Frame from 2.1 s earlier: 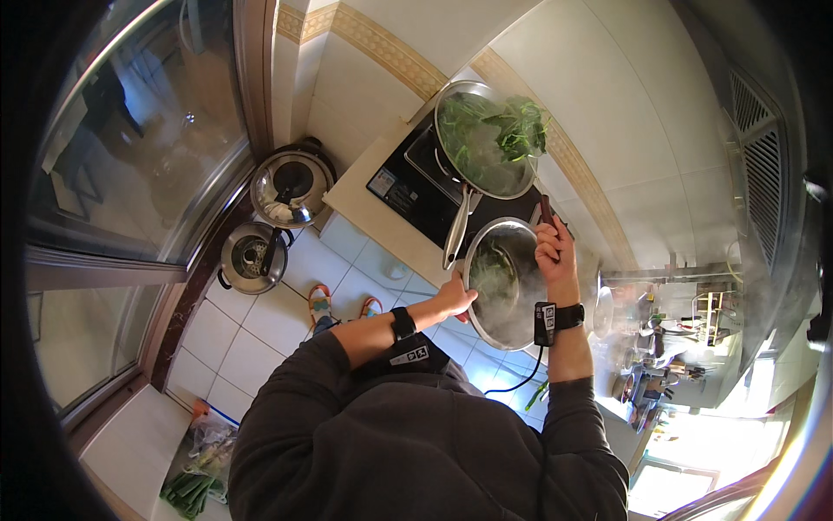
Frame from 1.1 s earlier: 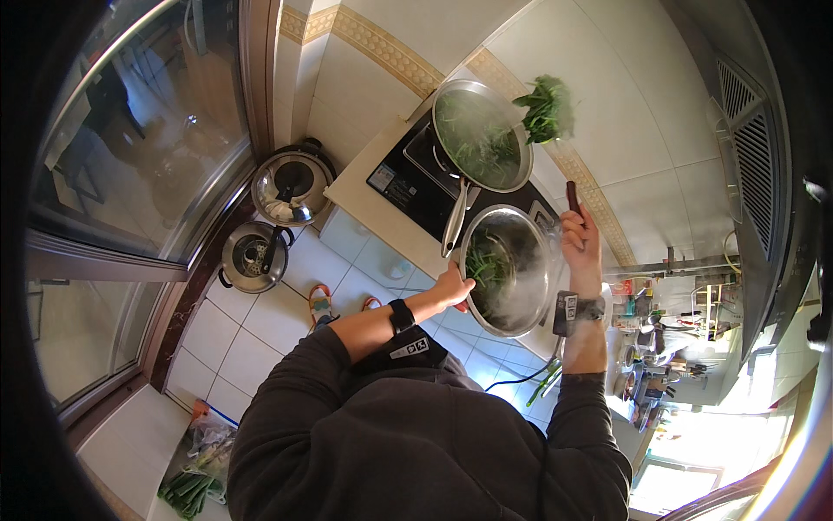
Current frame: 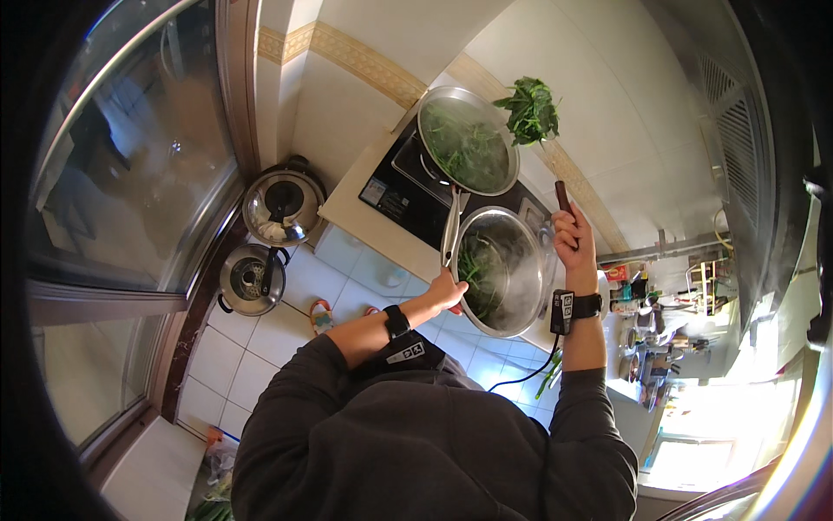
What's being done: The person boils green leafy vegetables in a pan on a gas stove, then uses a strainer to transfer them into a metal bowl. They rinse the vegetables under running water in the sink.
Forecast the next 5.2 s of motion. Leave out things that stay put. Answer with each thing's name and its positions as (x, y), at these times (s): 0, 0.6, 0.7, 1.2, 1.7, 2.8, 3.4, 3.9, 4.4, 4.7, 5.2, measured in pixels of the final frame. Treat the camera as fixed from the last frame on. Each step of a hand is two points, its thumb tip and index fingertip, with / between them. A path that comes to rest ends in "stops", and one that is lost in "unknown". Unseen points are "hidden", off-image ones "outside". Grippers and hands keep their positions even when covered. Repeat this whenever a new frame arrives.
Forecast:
metal bowl: (500, 271) (498, 271) (496, 272) (495, 268) (509, 277) (447, 314) (347, 273) (355, 213) (350, 194) (345, 186) (345, 183)
wire strainer with wooden handle: (549, 159) (527, 179) (521, 180) (564, 254) (524, 316) (514, 310) (523, 167) (487, 142) (520, 163) (499, 180) (467, 171)
green leafy vegetables: (528, 111) (510, 132) (501, 140) (551, 198) (499, 284) (435, 312) (348, 269) (359, 218) (351, 209) (347, 195) (349, 193)
left hand: (465, 282)/(450, 272) (462, 281)/(453, 289) (462, 282)/(453, 289) (461, 281)/(457, 274) (474, 289)/(469, 283) (399, 323)/(396, 325) (288, 291)/(291, 291) (301, 245)/(301, 246) (300, 222)/(301, 226) (293, 210)/(292, 217) (295, 204)/(291, 209)
right hand: (575, 204)/(568, 210) (552, 217)/(547, 230) (547, 217)/(540, 225) (582, 307)/(570, 299) (518, 371)/(530, 353) (537, 376)/(525, 365) (528, 212)/(529, 205) (497, 181)/(498, 165) (523, 200)/(528, 192) (493, 204)/(488, 203) (471, 191)/(466, 198)

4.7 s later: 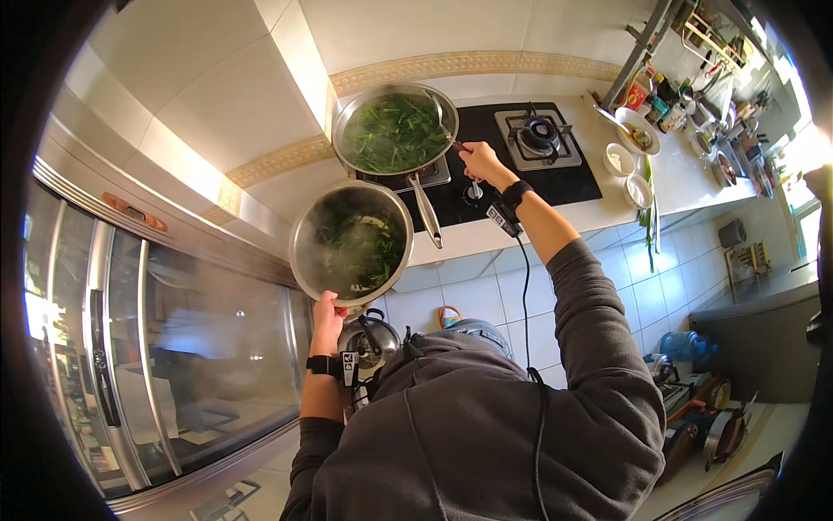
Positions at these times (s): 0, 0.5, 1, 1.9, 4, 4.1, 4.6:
wire strainer with wooden handle: (446, 130) (413, 153) (392, 153) (419, 108) (416, 61) (419, 69) (425, 80)
left hand: (333, 291)/(336, 297) (330, 286)/(331, 292) (332, 284)/(333, 290) (336, 284)/(341, 292) (343, 281)/(348, 286) stops
right hand: (460, 153)/(458, 155) (432, 163)/(433, 171) (411, 163)/(408, 172) (453, 121)/(443, 126) (464, 80)/(456, 86) (466, 87)/(458, 93) (469, 95)/(463, 101)

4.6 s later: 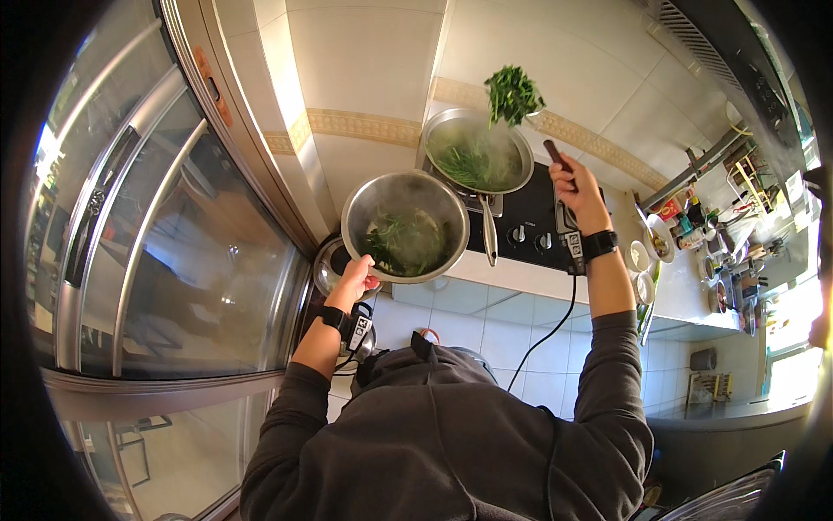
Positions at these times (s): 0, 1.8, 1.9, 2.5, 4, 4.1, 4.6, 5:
wire strainer with wooden handle: (534, 124) (444, 216) (447, 216) (526, 146) (478, 157) (482, 154) (522, 137) (509, 144)
left hand: (372, 260)/(372, 266) (371, 259)/(371, 257) (371, 259)/(371, 258) (366, 261)/(365, 264) (357, 266)/(358, 267) (357, 265)/(359, 268) (359, 263)/(360, 267) (349, 252)/(346, 257)
right hand: (562, 153)/(555, 155) (481, 279)/(479, 259) (484, 276)/(481, 260) (547, 181)/(549, 167) (501, 183)/(495, 184) (506, 182)/(500, 183) (544, 173)/(534, 167) (517, 169)/(512, 164)

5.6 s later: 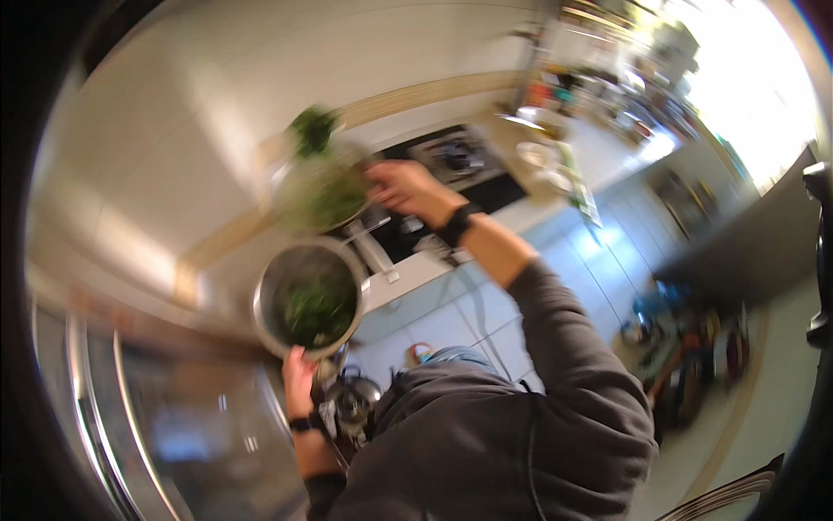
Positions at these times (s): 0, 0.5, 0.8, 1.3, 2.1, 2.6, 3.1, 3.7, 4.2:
wire strainer with wooden handle: (342, 154) (339, 157) (353, 185) (350, 188) (318, 275) (331, 209) (373, 169) (323, 194) (333, 181)
right hand: (374, 173)/(375, 178) (365, 175)/(357, 173) (371, 190)/(367, 193) (385, 193)/(378, 196) (389, 298)/(368, 285) (398, 231)/(387, 220) (395, 184)/(393, 184) (353, 198)/(347, 201) (375, 186)/(367, 188)

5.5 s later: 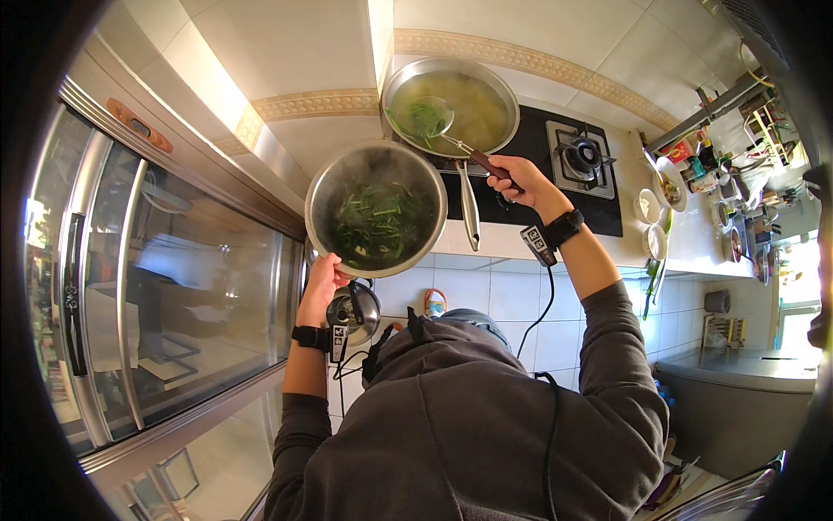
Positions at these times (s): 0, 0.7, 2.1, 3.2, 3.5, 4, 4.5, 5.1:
wire strainer with wooden handle: (449, 138) (443, 133) (505, 116) (422, 185) (464, 108) (451, 125) (506, 96) (457, 136)
right hand: (494, 157)/(485, 164) (487, 158)/(477, 161) (543, 168)/(531, 159) (481, 243)/(473, 224) (502, 174)/(499, 153) (493, 169)/(482, 149) (548, 147)/(545, 129) (496, 152)/(487, 158)

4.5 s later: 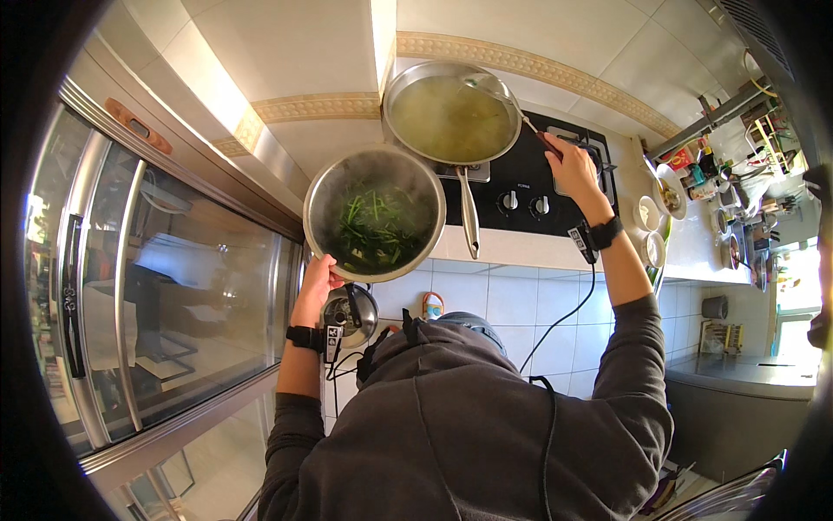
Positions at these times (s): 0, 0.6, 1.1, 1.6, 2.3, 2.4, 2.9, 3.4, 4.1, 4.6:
metal bowl: (375, 212) (375, 212) (375, 212) (375, 211) (374, 212) (372, 212) (375, 212) (374, 233) (385, 232) (387, 232)
wire strainer with wooden handle: (508, 102) (458, 141) (482, 88) (511, 114) (484, 107) (493, 102) (478, 119) (400, 241) (422, 251) (424, 254)
green leafy vegetables: (374, 225) (372, 226) (372, 225) (375, 225) (372, 225) (373, 225) (372, 223) (370, 251) (370, 243) (366, 243)
left hand: (333, 259)/(334, 259) (334, 258)/(334, 258) (334, 257)/(335, 258) (334, 256)/(334, 258) (334, 253)/(335, 259) (334, 253)/(334, 261) (336, 249)/(336, 248) (333, 270)/(334, 266) (346, 274)/(344, 264) (348, 273)/(349, 270)
right hand: (549, 154)/(546, 136) (496, 158)/(487, 164) (530, 130)/(516, 123) (527, 145)/(522, 149) (519, 141)/(508, 137) (525, 143)/(514, 135) (528, 170)/(512, 159) (458, 317)/(453, 292) (477, 321)/(466, 304) (474, 331)/(466, 313)

